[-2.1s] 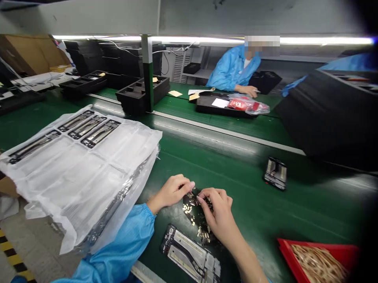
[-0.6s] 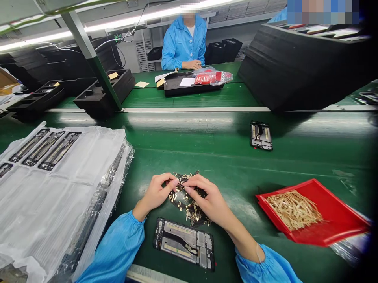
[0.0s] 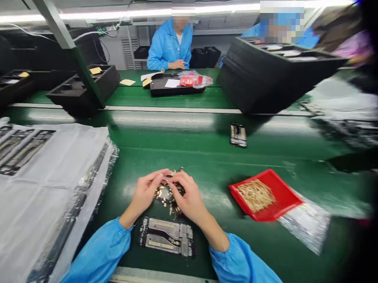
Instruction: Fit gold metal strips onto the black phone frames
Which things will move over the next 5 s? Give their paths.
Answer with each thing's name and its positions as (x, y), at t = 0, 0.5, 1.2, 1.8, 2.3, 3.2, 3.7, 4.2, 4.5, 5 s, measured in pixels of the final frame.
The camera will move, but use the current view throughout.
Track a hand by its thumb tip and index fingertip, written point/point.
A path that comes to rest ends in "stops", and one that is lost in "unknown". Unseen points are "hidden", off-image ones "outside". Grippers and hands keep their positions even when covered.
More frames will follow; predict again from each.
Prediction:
black phone frame: (167, 237) (167, 237) (167, 237) (167, 237) (168, 238) (167, 238) (168, 242) (172, 253) (175, 262) (176, 271)
small gold metal strip: (167, 178) hidden hidden (189, 214) (178, 224) (179, 226) hidden hidden hidden hidden
left hand: (163, 175)/(169, 172) (185, 207)/(184, 212) (188, 218)/(190, 217) (187, 211)/(190, 206) (158, 255)/(164, 222) (157, 251)/(163, 221) (159, 251)/(162, 236) (163, 268)/(166, 240) (162, 276)/(171, 234) (172, 269)/(172, 241)
right hand: (171, 183)/(168, 186) (276, 214)/(272, 205) (242, 210)/(238, 205) (195, 219)/(191, 218) (183, 224)/(183, 231) (184, 226)/(182, 230) (185, 232)/(182, 223) (188, 238)/(186, 238) (193, 239)/(188, 244) (195, 249)/(190, 252)

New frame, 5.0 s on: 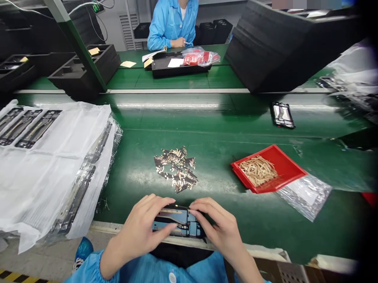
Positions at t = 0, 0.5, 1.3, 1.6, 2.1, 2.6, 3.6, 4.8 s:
black phone frame: (177, 221) (178, 213) (170, 221) (172, 187) (212, 106) stops
black phone frame: (39, 128) (39, 128) (39, 128) (39, 128) (39, 128) (40, 127) (169, 215) (164, 212)
left hand: (174, 224)/(175, 203) (165, 206)/(163, 214) (164, 208)/(162, 209) (151, 201)/(150, 189) (88, 214)/(96, 206) (37, 122)/(29, 131) (160, 194)/(165, 193) (171, 155)/(168, 164)
right hand: (195, 209)/(190, 211) (194, 213)/(191, 216) (186, 210)/(182, 212) (191, 175)/(190, 178) unknown

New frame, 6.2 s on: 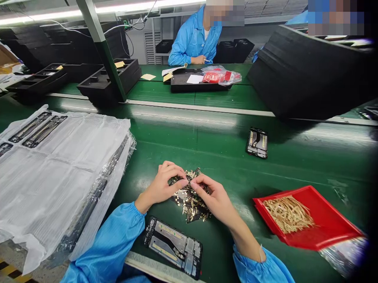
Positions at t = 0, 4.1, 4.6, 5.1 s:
small gold metal strip: (190, 182) hidden (200, 219) (187, 239)
left hand: (189, 182)/(187, 182) (204, 220)/(206, 196) (194, 208)/(195, 199) (164, 264)/(174, 228)

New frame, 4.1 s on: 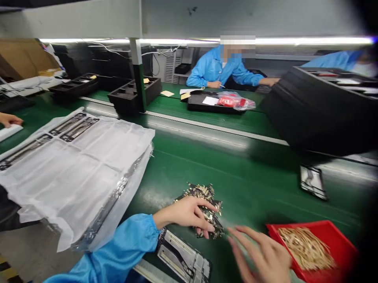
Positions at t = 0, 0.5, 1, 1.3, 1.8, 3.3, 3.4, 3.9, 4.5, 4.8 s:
black phone frame: (184, 258) (184, 258) (186, 264) (186, 264) (186, 264) (185, 264) (185, 264) (185, 265) (193, 257) (210, 207)
small gold metal strip: hidden (214, 236) (198, 256) (199, 255) (198, 256) (197, 254) (197, 254) (197, 254) hidden hidden
left hand: (221, 235)/(220, 213) (210, 223)/(209, 214) (171, 278)/(186, 240) (172, 279)/(185, 241) (175, 278)/(185, 241) (176, 280)/(185, 242) (176, 280)/(185, 241) (174, 281)/(185, 241) (185, 269)/(190, 243) (200, 219)/(212, 186)

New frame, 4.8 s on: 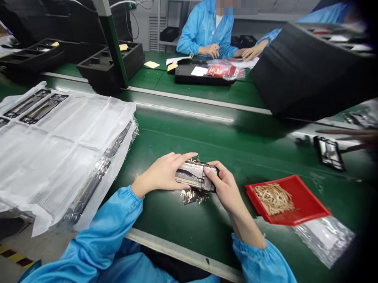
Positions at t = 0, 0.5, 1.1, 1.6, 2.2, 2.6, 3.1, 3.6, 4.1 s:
left hand: (186, 188)/(197, 156) (188, 185)/(197, 157) (189, 190)/(197, 160) (190, 169)/(189, 161) (188, 170)/(184, 168) (185, 168)/(184, 172) (187, 168)/(191, 170) (185, 167)/(189, 157) (186, 171)/(188, 159)
right hand: (204, 169)/(204, 172) (204, 169)/(202, 171) (207, 171)/(206, 170) (207, 174)/(203, 175) (207, 176)/(205, 177) (206, 175)/(207, 173) (203, 175)/(200, 176) stops

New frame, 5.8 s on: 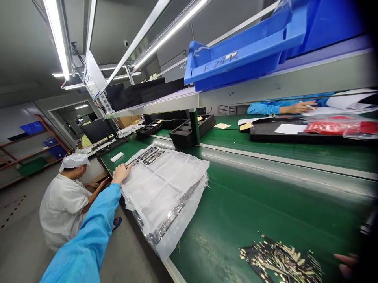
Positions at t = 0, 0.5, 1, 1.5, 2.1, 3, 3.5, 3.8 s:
black phone frame: (129, 166) (147, 187) (184, 228) outside outside outside outside hidden
small gold metal strip: hidden hidden hidden hidden hidden (300, 275) (300, 272) outside

